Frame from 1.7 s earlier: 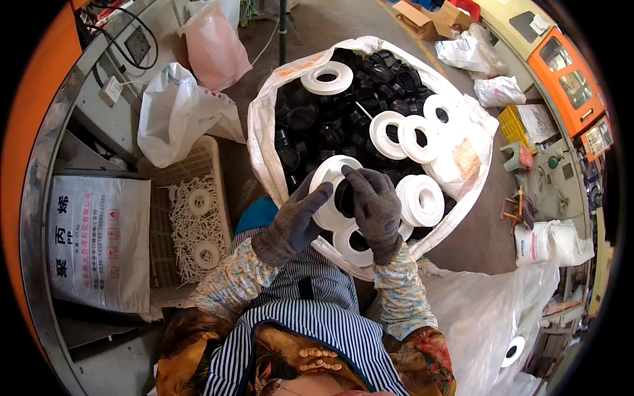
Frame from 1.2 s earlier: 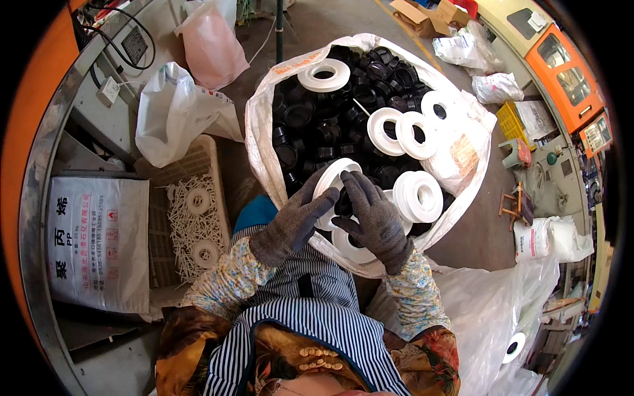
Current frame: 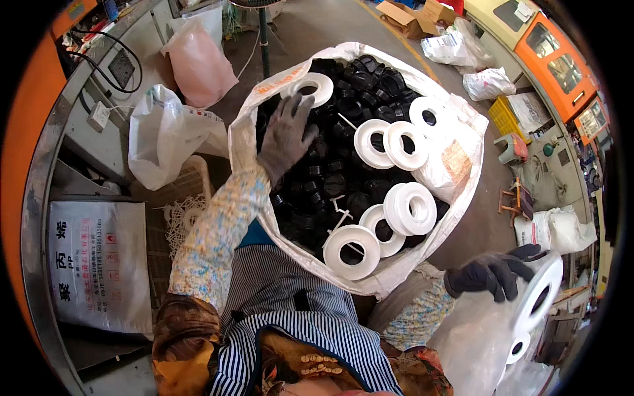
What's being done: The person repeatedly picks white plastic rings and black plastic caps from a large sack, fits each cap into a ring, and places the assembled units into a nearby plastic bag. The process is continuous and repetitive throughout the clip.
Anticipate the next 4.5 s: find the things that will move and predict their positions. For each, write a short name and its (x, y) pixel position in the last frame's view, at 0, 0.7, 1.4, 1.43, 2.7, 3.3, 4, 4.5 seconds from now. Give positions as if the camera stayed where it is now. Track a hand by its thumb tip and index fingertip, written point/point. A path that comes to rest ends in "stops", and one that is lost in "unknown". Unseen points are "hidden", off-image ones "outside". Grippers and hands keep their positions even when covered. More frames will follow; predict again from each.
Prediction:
white plastic ring: (310, 91) (278, 151) (251, 180) (251, 180) (338, 229) (335, 221) (341, 222) (304, 212)
white plastic ring: hidden (278, 259) (270, 248) (269, 246) hidden hidden hidden hidden
large clear plastic bag: (480, 342) (480, 342) (480, 342) (480, 342) (486, 368) (472, 347) (476, 350) (483, 350)
left hand: (312, 130)/(310, 100) (275, 152)/(264, 125) (223, 188)/(206, 162) (224, 188)/(207, 162) (289, 221)/(282, 195) (290, 219)/(285, 190) (293, 217)/(291, 188) (291, 211)/(276, 181)
right hand: (511, 256)/(525, 245) (296, 301)/(290, 270) (275, 262)/(273, 249) (272, 259)/(269, 246) (428, 328)/(433, 323) (518, 339)/(518, 348) (527, 328)/(538, 327) (508, 277)/(521, 259)

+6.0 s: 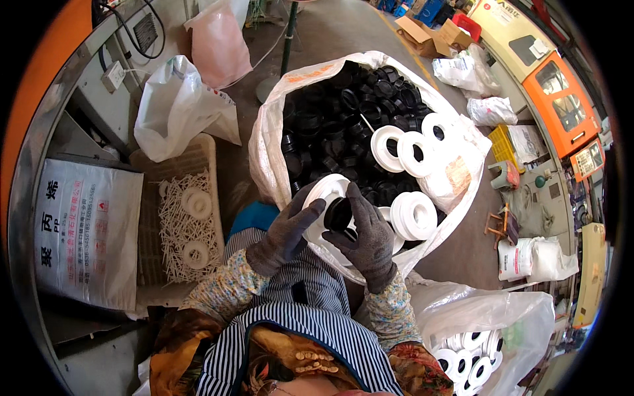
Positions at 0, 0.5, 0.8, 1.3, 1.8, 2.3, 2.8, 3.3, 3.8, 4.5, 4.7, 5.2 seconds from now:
white plastic ring: (328, 207) (325, 214) (353, 223) (420, 211) hidden hidden hidden hidden hidden hidden hidden hidden
white plastic ring: (392, 148) (392, 148) (392, 148) (392, 148) (333, 177) (323, 194) (327, 213) (425, 238) hidden hidden hidden hidden
white plastic ring: (416, 216) (416, 216) (416, 216) (416, 216) (416, 216) (416, 216) (416, 216) (416, 216) (409, 217) (333, 170) (319, 163) (356, 214)
white plastic ring: (407, 217) (407, 217) (407, 217) (407, 217) (407, 217) (407, 217) (407, 217) hidden hidden (365, 188) stops
black plastic cap: hidden hidden hidden hidden hidden (338, 195) (335, 220) (423, 236) hidden hidden hidden hidden
black plastic cap: hidden hidden hidden hidden hidden hidden hidden hidden hidden hidden (420, 211) (364, 223)
left hand: (324, 218)/(327, 186) (327, 229)/(326, 189) (338, 247)/(348, 213) (379, 157)/(371, 155) (312, 172)/(316, 170) (320, 195)/(319, 171) (329, 219)/(334, 187) (323, 215)/(328, 191) (400, 234)/(420, 220) (330, 163)/(325, 154) (322, 171)/(314, 149) (349, 230)/(367, 206)
right hand: (329, 232)/(344, 195) (325, 240)/(341, 202) (343, 238)/(351, 213) (401, 217)/(408, 196) (352, 143)/(350, 131) (327, 217)/(337, 203) (326, 238)/(342, 196) (428, 268)/(428, 236) (456, 264)/(444, 233) (402, 219)/(410, 212) (419, 212)/(426, 209) (374, 215)/(376, 200)

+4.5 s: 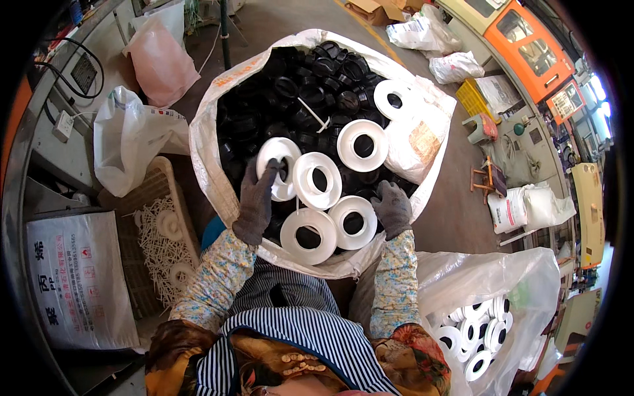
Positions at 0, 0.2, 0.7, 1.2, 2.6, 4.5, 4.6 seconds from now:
white plastic ring: (279, 168) (258, 167) (307, 216) (307, 220) (311, 223) hidden hidden
black plastic cap: hidden (389, 189) (322, 218) (320, 224) (323, 226) hidden hidden
left hand: (273, 163)/(270, 153) (263, 175)/(251, 153) (307, 230)/(316, 203) (306, 230)/(315, 199) (307, 233)/(317, 206) (308, 181)/(296, 155) (313, 180)/(301, 155)
right hand: (373, 199)/(381, 190) (387, 190)/(395, 185) (331, 208)/(330, 192) (315, 242)/(316, 201) (301, 243)/(327, 199) (331, 209)/(339, 197) (333, 206)/(342, 195)

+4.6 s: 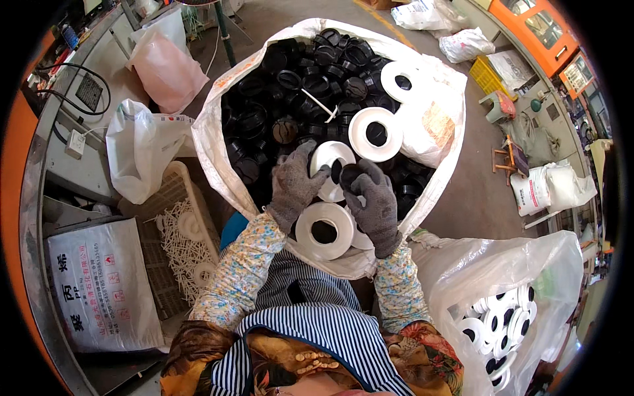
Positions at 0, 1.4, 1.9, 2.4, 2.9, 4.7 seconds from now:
white plastic ring: (333, 170) (511, 235) hidden hidden hidden hidden
white plastic ring: (324, 231) (324, 231) (322, 236) (307, 214) (312, 219) (368, 211)
black plastic cap: hidden hidden hidden (364, 190) (329, 216) (366, 208)
left hand: (324, 171)/(311, 147) (300, 196)/(296, 173) (325, 229)/(344, 209) (296, 204)/(286, 185) (309, 225)/(304, 197) (324, 224)/(325, 194)
right hand: (347, 196)/(356, 185) (480, 235)/(491, 210) (343, 187)/(335, 167) (344, 205)/(373, 189) (315, 234)/(336, 215) (379, 211)/(368, 190)

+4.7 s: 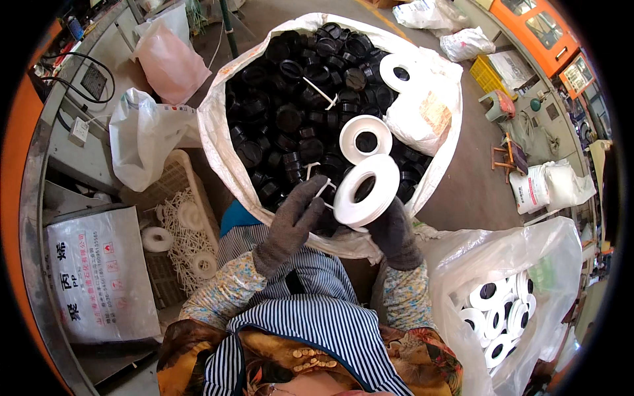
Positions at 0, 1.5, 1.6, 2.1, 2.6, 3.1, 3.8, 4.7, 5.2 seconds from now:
white plastic ring: (367, 190) (571, 330) (544, 352) hidden hidden hidden hidden hidden hidden
white plastic ring: (203, 265) (203, 265) (203, 265) (203, 265) (203, 265) (203, 265) (203, 265) (206, 247) (174, 243)
white plastic ring: (157, 239) (157, 239) (157, 239) (157, 239) (157, 239) (157, 239) hidden (218, 272) (185, 256)
black plastic cap: (365, 189) (569, 336) (545, 352) hidden hidden hidden hidden hidden hidden
white plastic sprue: (321, 92) (321, 92) (321, 92) (321, 92) (317, 94) (336, 102) hidden hidden hidden
white plastic sprues: (321, 180) (321, 180) (321, 180) (311, 185) (291, 162) (190, 188) hidden hidden hidden
left hand: (323, 203)/(325, 175) (324, 200)/(326, 174) (327, 196)/(326, 170) (305, 180)/(312, 157) (287, 175)/(290, 156) (203, 203)/(199, 189) (214, 262)/(203, 262) (216, 256)/(215, 253) (188, 254)/(181, 253)
right hand: (377, 192)/(367, 173) (435, 193)/(416, 152) (351, 192)/(354, 172) (326, 196)/(326, 191) (326, 115)/(329, 110) (329, 120)/(327, 111) (226, 229)/(219, 216) (209, 241)/(199, 231) (200, 236)/(186, 213)

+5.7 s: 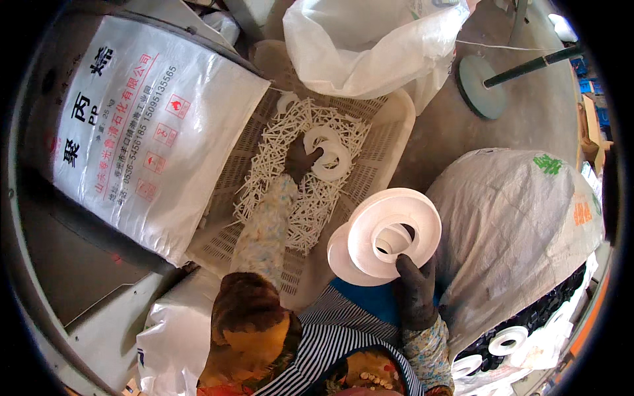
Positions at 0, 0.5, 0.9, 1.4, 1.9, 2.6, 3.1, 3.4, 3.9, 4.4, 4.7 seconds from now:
white plastic ring: (394, 234) (395, 227) (436, 225) (492, 335) (546, 308) stops
white plastic ring: (365, 252) (370, 247) (403, 235) (460, 343) (524, 335) stops
white plastic ring: (330, 160) (333, 166) (316, 165) (338, 272) (527, 320) (481, 310) (470, 349) (465, 358) (457, 364) (454, 365) (462, 362)
white plastic ring: (321, 145) (330, 159) (313, 157) (366, 273) (485, 384) stops
black plastic cap: hidden hidden hidden hidden hidden hidden (474, 362) (465, 363) (458, 366) (457, 369) (460, 372)
left hand: (328, 151)/(314, 133) (329, 163)/(314, 145) (309, 165)/(295, 154) (337, 263)/(344, 214) (532, 332)/(544, 305) (480, 317)/(491, 296) (468, 372)/(478, 339) (465, 380)/(476, 348) (447, 392)/(475, 382) (443, 380)/(470, 388) (452, 390)/(478, 369)
right hand: (403, 259)/(402, 227) (397, 253)/(400, 227) (414, 257)/(439, 230) (487, 369)/(496, 325) (461, 358)/(470, 355) (443, 349)/(452, 344) (458, 366)/(467, 370) (448, 370)/(455, 370) (440, 370)/(451, 370) (436, 372)/(453, 372) (443, 375)/(462, 369)

